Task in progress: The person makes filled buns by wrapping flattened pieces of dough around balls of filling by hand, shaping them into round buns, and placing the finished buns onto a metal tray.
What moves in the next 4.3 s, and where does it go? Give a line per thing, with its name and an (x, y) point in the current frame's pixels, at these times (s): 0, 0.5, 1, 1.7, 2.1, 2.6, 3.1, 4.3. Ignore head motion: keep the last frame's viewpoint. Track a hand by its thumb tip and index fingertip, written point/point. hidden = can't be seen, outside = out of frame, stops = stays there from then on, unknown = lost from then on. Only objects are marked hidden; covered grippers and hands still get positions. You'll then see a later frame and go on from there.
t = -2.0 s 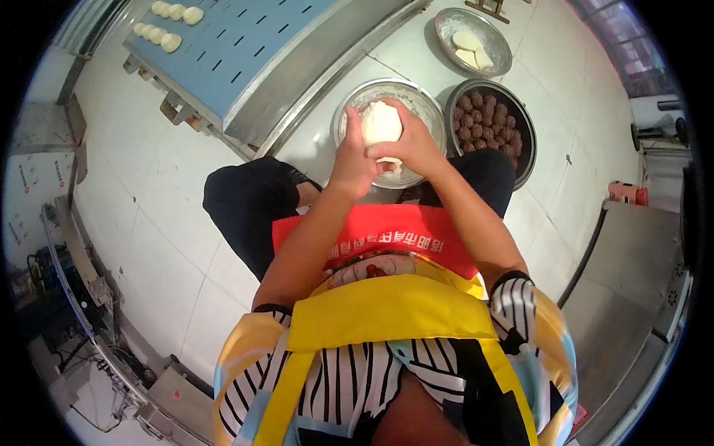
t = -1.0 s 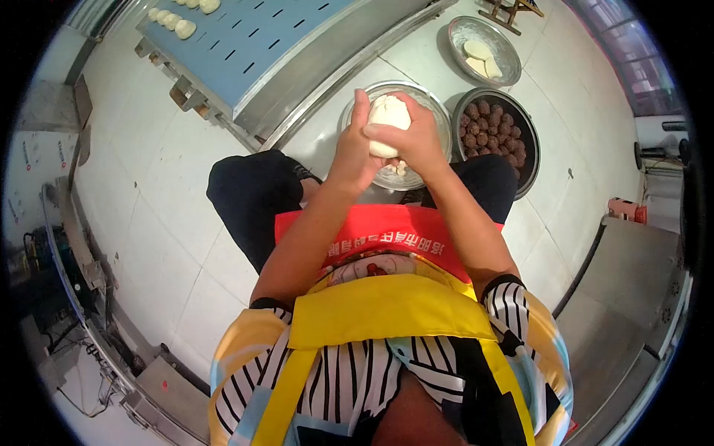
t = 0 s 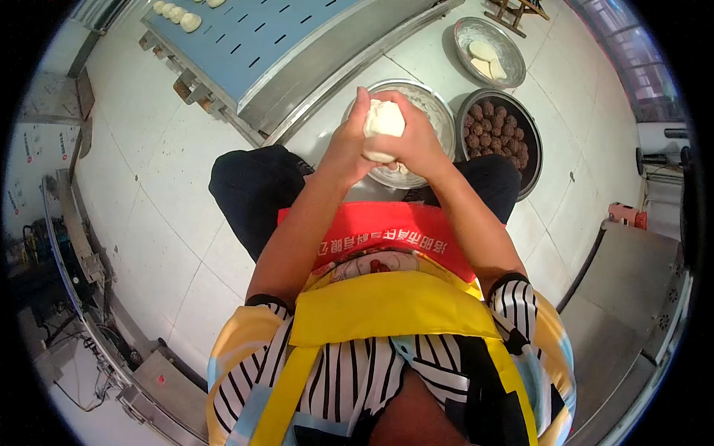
white filled bun: (383, 127) (373, 124) (366, 125) (324, 124) (292, 134) (281, 137) (237, 65) (240, 62)
left hand: (353, 90)/(393, 103) (348, 88)/(388, 103) (333, 89)/(378, 99) (295, 101)/(332, 103) (258, 115)/(304, 114) (244, 110)/(294, 104) (219, 87)/(240, 84) (275, 106)/(256, 92)
right hand: (364, 136)/(373, 104) (355, 139)/(362, 103) (350, 145)/(355, 99) (306, 143)/(304, 99) (282, 160)/(270, 117) (289, 152)/(256, 129) (241, 67)/(228, 55) (240, 70)/(230, 54)

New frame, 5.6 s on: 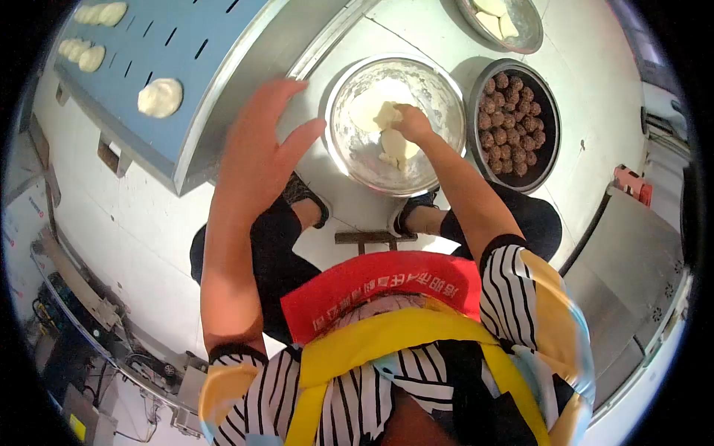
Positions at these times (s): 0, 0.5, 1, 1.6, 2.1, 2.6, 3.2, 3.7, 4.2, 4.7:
round dough wrapper: (377, 110) (376, 109) (381, 75) (390, 111) (375, 133) (422, 127) (382, 162) (378, 188) (369, 185) (378, 183)
brown filling ball: hidden hidden hidden hidden (520, 154) (538, 141) (403, 221) (386, 250) (395, 232) (395, 230)
left hand: (317, 122)/(300, 83) (306, 123)/(295, 86) (289, 49)/(389, 39) (421, 99)/(443, 95) (400, 96)/(418, 99) (431, 95)/(461, 103) (389, 226)/(403, 173) (382, 268)/(387, 217) (400, 242)/(386, 198) (397, 238)/(385, 194)
right hand: (389, 126)/(395, 106) (361, 120)/(362, 117) (473, 93)/(447, 81) (527, 138)/(527, 141) (522, 152)/(523, 150) (534, 151)/(528, 130) (404, 243)/(407, 205) (414, 196)/(410, 197) (415, 204)/(421, 204) (418, 213)/(423, 206)

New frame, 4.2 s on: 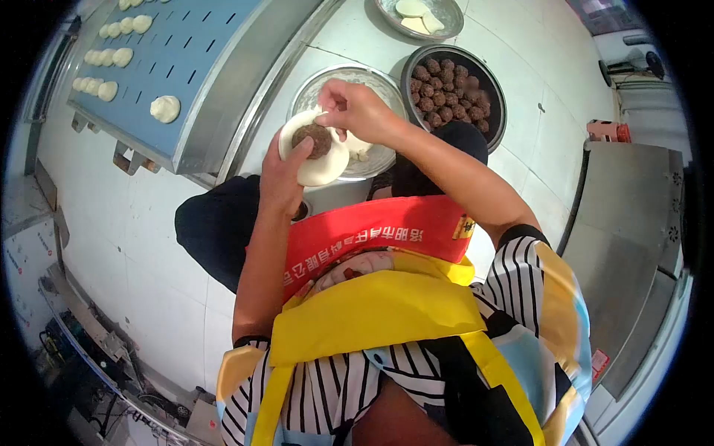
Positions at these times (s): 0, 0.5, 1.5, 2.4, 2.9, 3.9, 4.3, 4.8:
right hand: (321, 118)/(327, 119) (320, 118)/(325, 115) (321, 124)/(325, 119) (319, 134)/(323, 129) (319, 136)/(320, 132) (328, 143)/(333, 132) (329, 142)/(331, 133) (326, 134)/(327, 128)

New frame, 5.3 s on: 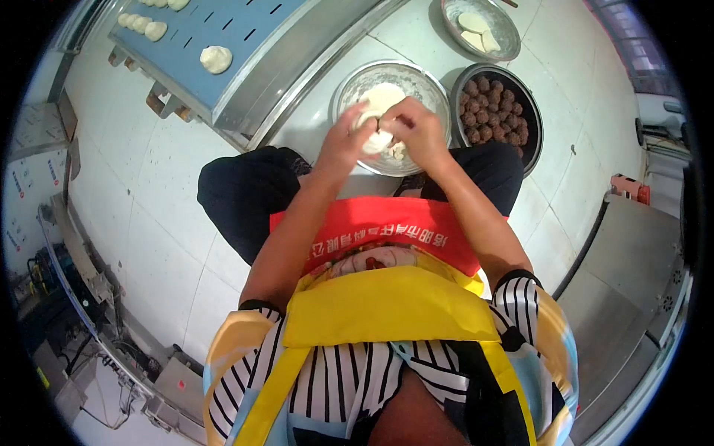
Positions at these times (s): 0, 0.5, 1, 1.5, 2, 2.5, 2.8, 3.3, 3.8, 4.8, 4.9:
round dough wrapper: (375, 135) (370, 136) (354, 174) (324, 136) (324, 130) (323, 125) (326, 131) (326, 129) (329, 135) (321, 126) (323, 131)
brown filling ball: (371, 126) (369, 129) (353, 170) (322, 137) (323, 132) (320, 128) (324, 134) (324, 131) (328, 137) (321, 123) (322, 125)
round dough wrapper: (382, 98) (382, 98) (382, 98) (372, 98) (373, 101) (376, 103) (372, 105) (391, 117) (406, 112) hidden hidden
left hand: (367, 119)/(373, 108) (345, 106)/(373, 114) (338, 141)/(357, 156) (294, 120)/(328, 124) (307, 117)/(329, 126) (302, 111)/(329, 127) (313, 123)/(329, 126) (313, 116)/(331, 128) (320, 128)/(332, 128) (297, 108)/(325, 106) (297, 109)/(326, 105)
right hand: (384, 122)/(386, 118) (374, 137)/(374, 132) (363, 168)/(358, 159) (360, 97)/(358, 91) (358, 97)/(360, 95) (365, 108)/(367, 99) (374, 109)/(365, 95) (397, 114)/(390, 109) (366, 105)/(367, 103) (331, 124)/(330, 120) (331, 130)/(334, 124)

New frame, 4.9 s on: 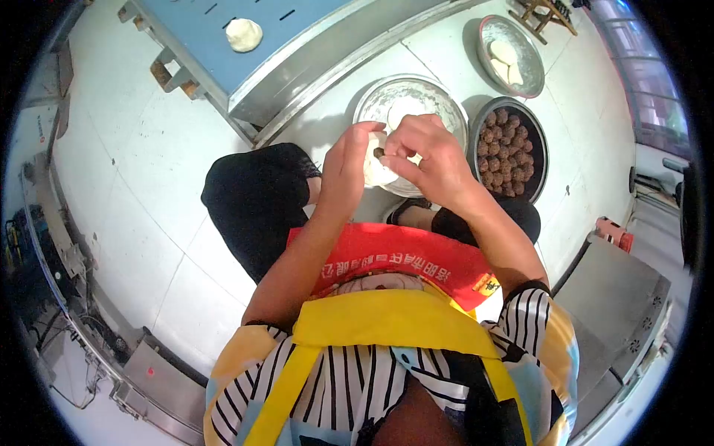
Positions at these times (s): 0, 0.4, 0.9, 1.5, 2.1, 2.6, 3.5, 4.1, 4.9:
round dough wrapper: (378, 159) (403, 190) (429, 203) (440, 196) (423, 203) (429, 197) (447, 199) (446, 205) (448, 213)
brown filling ball: (378, 153) (405, 184) (426, 199) hidden hidden hidden hidden hidden hidden
left hand: (353, 127)/(380, 126) (376, 145)/(403, 147) (412, 153)/(432, 165) (422, 147)/(445, 144) (442, 156)/(430, 168) (428, 148)/(441, 164) (440, 155)/(452, 164) (437, 155)/(454, 170) (447, 163)/(466, 183)
right hand: (391, 164)/(398, 158) (424, 205)/(418, 193) (443, 238)/(449, 210) (455, 215)/(464, 199) (431, 221)/(441, 205) (431, 208)/(440, 170) (438, 210)/(440, 175) (433, 217)/(438, 168) (438, 223)/(429, 193)

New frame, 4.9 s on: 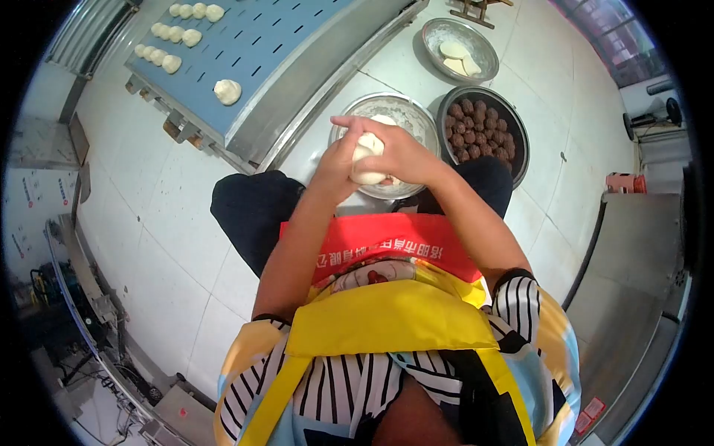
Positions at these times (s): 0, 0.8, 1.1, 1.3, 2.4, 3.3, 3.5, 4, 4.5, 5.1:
round dough wrapper: (368, 157) (368, 150) (366, 151) (365, 158) (352, 148) (355, 154) (355, 130) (361, 137) (374, 142) (370, 130)
left hand: (352, 121)/(383, 135) (337, 123)/(367, 125) (334, 128)/(361, 126) (344, 126)/(370, 133) (325, 125)/(351, 127) (320, 121)/(371, 128) (372, 145)/(351, 107) (358, 134)/(359, 116) (333, 116)/(382, 120) (340, 108)/(384, 118)
right hand: (350, 157)/(346, 146) (348, 142)/(349, 126) (347, 147)/(346, 126) (347, 155)/(344, 139) (342, 150)/(348, 109) (361, 145)/(365, 135) (373, 107)/(379, 113) (391, 114)/(386, 112) (367, 175)/(366, 118) (360, 151)/(363, 114)

